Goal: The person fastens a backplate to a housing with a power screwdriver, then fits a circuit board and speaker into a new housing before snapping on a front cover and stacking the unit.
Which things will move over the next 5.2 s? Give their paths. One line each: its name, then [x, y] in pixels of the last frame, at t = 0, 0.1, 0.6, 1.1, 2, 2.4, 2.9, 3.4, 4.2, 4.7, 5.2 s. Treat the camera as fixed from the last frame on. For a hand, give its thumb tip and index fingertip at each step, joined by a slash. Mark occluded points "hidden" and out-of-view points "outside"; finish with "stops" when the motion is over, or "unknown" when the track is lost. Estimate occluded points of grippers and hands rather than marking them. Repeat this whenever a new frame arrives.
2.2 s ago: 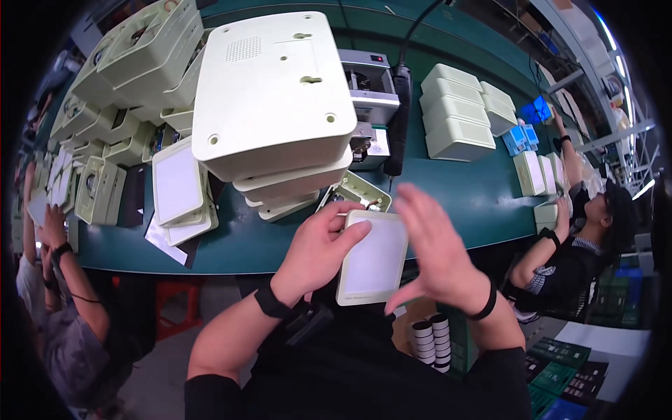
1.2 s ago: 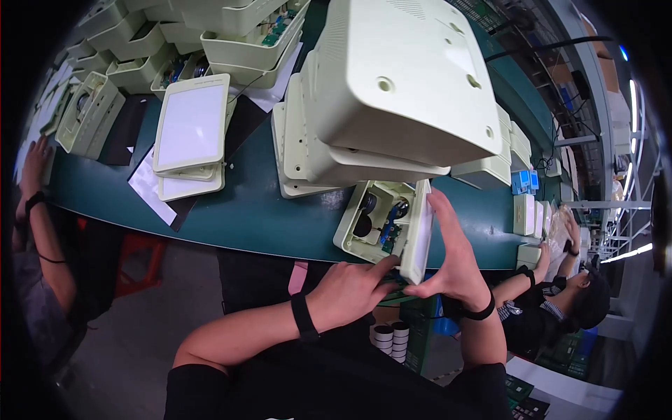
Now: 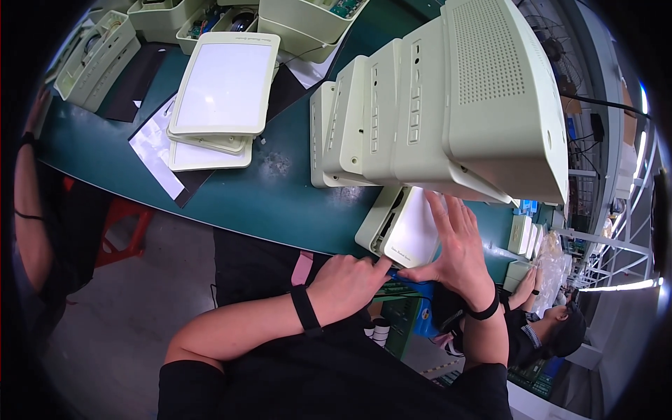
front cover with white panel: [412, 228] [409, 228] [413, 225] [382, 257] [252, 280] hidden hidden hidden hidden hidden hidden
cream housing with speaker and circuit board: [379, 223] [379, 223] [381, 214] [385, 231] [251, 249] [66, 264] [125, 96] [162, 91] stops
front cover with white panel: [226, 84] [226, 84] [226, 84] [226, 84] [226, 84] [226, 84] [226, 84] [226, 84] [230, 80] [228, 76] [252, 137]
left hand: [383, 281]/[379, 260] [379, 284]/[377, 260] [385, 240]/[368, 190] [382, 242]/[359, 204] [262, 297]/[230, 243] [83, 288]/[92, 231] [108, 143]/[123, 126] [133, 182]/[129, 172] [208, 125]/[178, 102] [186, 142]/[163, 107] [101, 104]/[95, 93]
right hand: [402, 275]/[432, 193] [400, 275]/[430, 193] [417, 240]/[449, 210] [376, 281]/[407, 254] [262, 301]/[281, 235] [124, 266]/[81, 254] [166, 228]/[126, 194] [265, 266]/[264, 233] [253, 119]/[268, 108] [249, 120]/[265, 96] [285, 205]/[307, 161]

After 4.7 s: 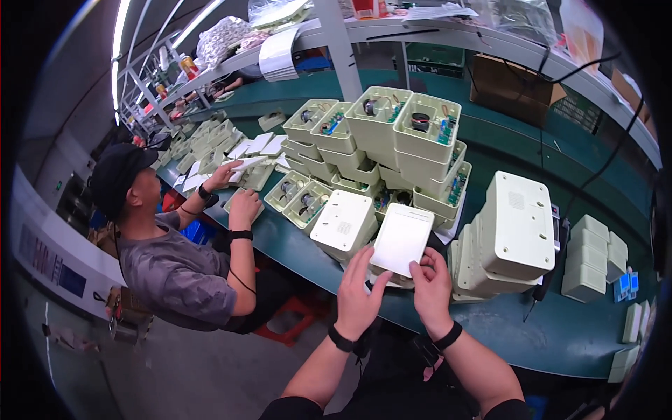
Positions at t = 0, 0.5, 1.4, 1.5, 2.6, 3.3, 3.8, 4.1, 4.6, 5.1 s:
front cover with white panel: [401, 240] [414, 271] [511, 369] [518, 369] [539, 320] [500, 388] [488, 379] [487, 373] [495, 369] [494, 368]
cream housing with speaker and circuit board: [309, 205] [309, 205] [380, 315] [400, 331] [499, 327] stops
left hand: [380, 271]/[368, 251] [307, 232]/[301, 223] [339, 335]/[342, 330] [359, 351]/[365, 347] [493, 374]/[509, 356] [464, 397]/[480, 387] [460, 393]/[469, 383] [461, 389]/[467, 379] [471, 384]/[477, 373] [468, 385]/[476, 373]
right hand: [411, 264]/[419, 250] [428, 306]/[440, 285] [500, 387]/[514, 367] [508, 388]/[521, 368] [531, 349]/[536, 337] [514, 376]/[516, 366] [504, 366]/[508, 359] [509, 359]/[511, 353] [515, 343]/[518, 345] [517, 346]/[520, 345]

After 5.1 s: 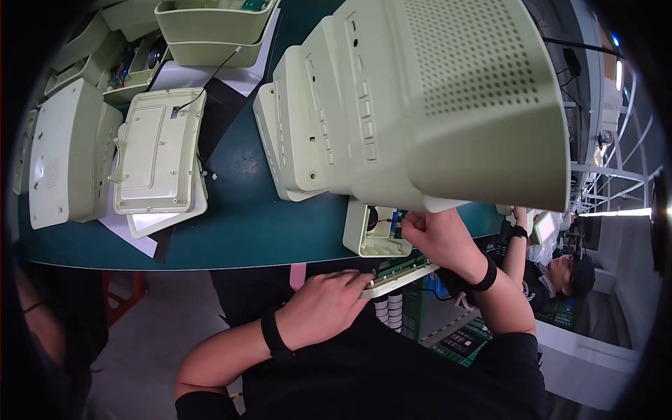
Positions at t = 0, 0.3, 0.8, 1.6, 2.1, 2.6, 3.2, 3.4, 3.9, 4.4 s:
front cover with white panel: [399, 279] [398, 281] [394, 274] [424, 247] [440, 216] [398, 210] [397, 209] [395, 211] [385, 210] [366, 266]
left hand: [367, 300]/[368, 278] [367, 302]/[368, 280] [379, 293]/[372, 273] [435, 178]/[407, 196] [419, 271]/[420, 246] [383, 264]/[369, 255] [388, 264]/[374, 251] [387, 267]/[374, 252] [368, 268]/[348, 222] [376, 262]/[340, 218]
right hand: [408, 226]/[412, 224] [403, 225]/[408, 223] [441, 232]/[453, 199] [423, 285]/[425, 210] [427, 274]/[449, 174] [392, 258]/[404, 163] [396, 258]/[402, 163] [395, 259]/[401, 165] [378, 251]/[396, 167] [385, 269]/[410, 233]

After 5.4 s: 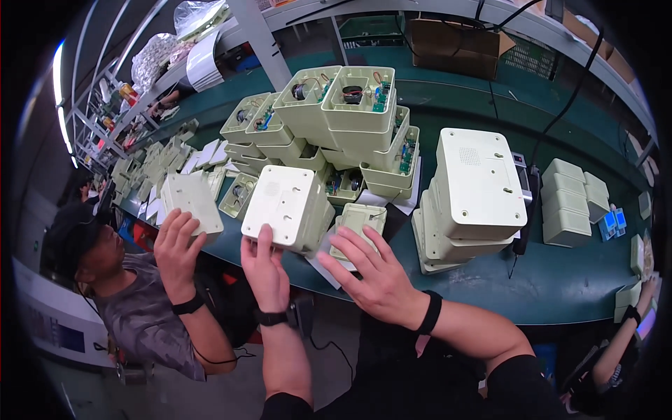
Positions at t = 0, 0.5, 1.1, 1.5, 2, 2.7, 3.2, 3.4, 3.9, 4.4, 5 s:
cream housing with speaker and circuit board: [286, 208] [301, 211] stops
front cover with white panel: [360, 226] [360, 226] [360, 226] [360, 226] [360, 226] [358, 229] [346, 271] [403, 327] [436, 331] [453, 352] [449, 347]
cream housing with speaker and circuit board: [238, 196] [240, 197] [243, 197] [244, 233] [372, 328] [478, 290] stops
left hand: [263, 229]/[258, 217] [274, 261]/[265, 258] [250, 220]/[235, 212] [255, 251]/[248, 253] [358, 361]/[352, 359] [370, 252]/[331, 218] [355, 306]/[318, 270] [391, 362]/[373, 313] [413, 369]/[410, 317] [415, 366]/[430, 336] [415, 364]/[422, 349]
right hand: [342, 274]/[321, 256] [390, 308]/[389, 286] [401, 322]/[402, 309] [401, 325]/[401, 310] [417, 325]/[418, 301] [507, 271]/[504, 264] [494, 305]/[499, 292] [443, 344]/[450, 318] [460, 346]/[456, 336] [483, 350]/[474, 348] [491, 320]/[489, 321]

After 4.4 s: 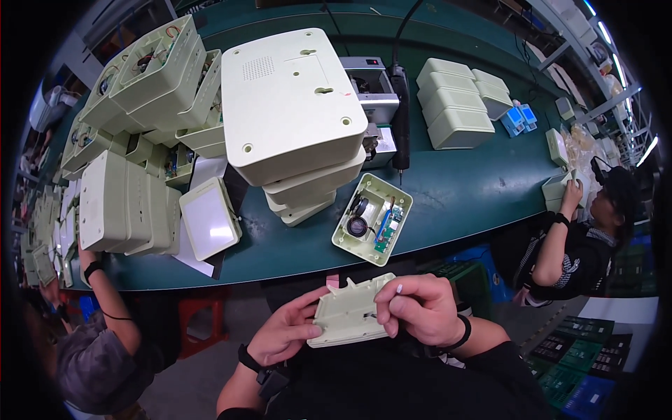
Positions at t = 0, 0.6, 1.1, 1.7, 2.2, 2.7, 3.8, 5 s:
front cover with white panel: [352, 312] [350, 304] [373, 304] [372, 303] [369, 304] [372, 283] [389, 226] [387, 220]
left hand: [321, 336]/[330, 291] [324, 330]/[321, 313] [344, 329]/[352, 319] [346, 335]/[359, 322] [347, 336]/[356, 324] [347, 309]/[357, 295] [378, 228]/[365, 207] [381, 272]/[372, 253]
right hand: [384, 306]/[371, 307] [390, 258]/[389, 258] [398, 242]/[401, 244] [395, 237]/[399, 248] [391, 238]/[395, 251] [402, 214]/[408, 223] [413, 277]/[426, 246] [390, 263]/[387, 182]

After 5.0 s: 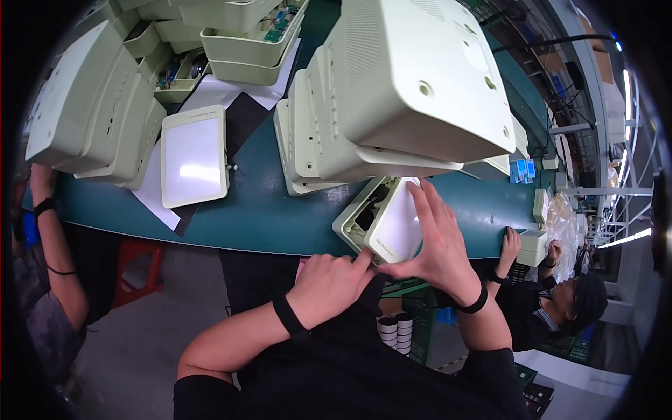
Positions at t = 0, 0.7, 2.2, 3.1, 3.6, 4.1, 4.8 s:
cream housing with speaker and circuit board: [362, 217] [362, 217] [362, 217] [396, 256] [378, 216] [379, 205] [379, 205]
stack of cream housings: [397, 100] [397, 100] [397, 100] [397, 100] [397, 100] [384, 87] [329, 71]
left hand: [372, 274]/[366, 251] [375, 275]/[365, 252] [340, 294]/[340, 253] [363, 258]/[378, 202] [312, 261]/[308, 228] [318, 199]/[279, 148] [285, 188]/[268, 159]
right hand: [384, 267]/[414, 185] [382, 265]/[413, 181] [366, 261]/[403, 185] [401, 269]/[435, 232] [382, 258]/[397, 244] [379, 184]/[376, 148] [334, 181]/[339, 150]

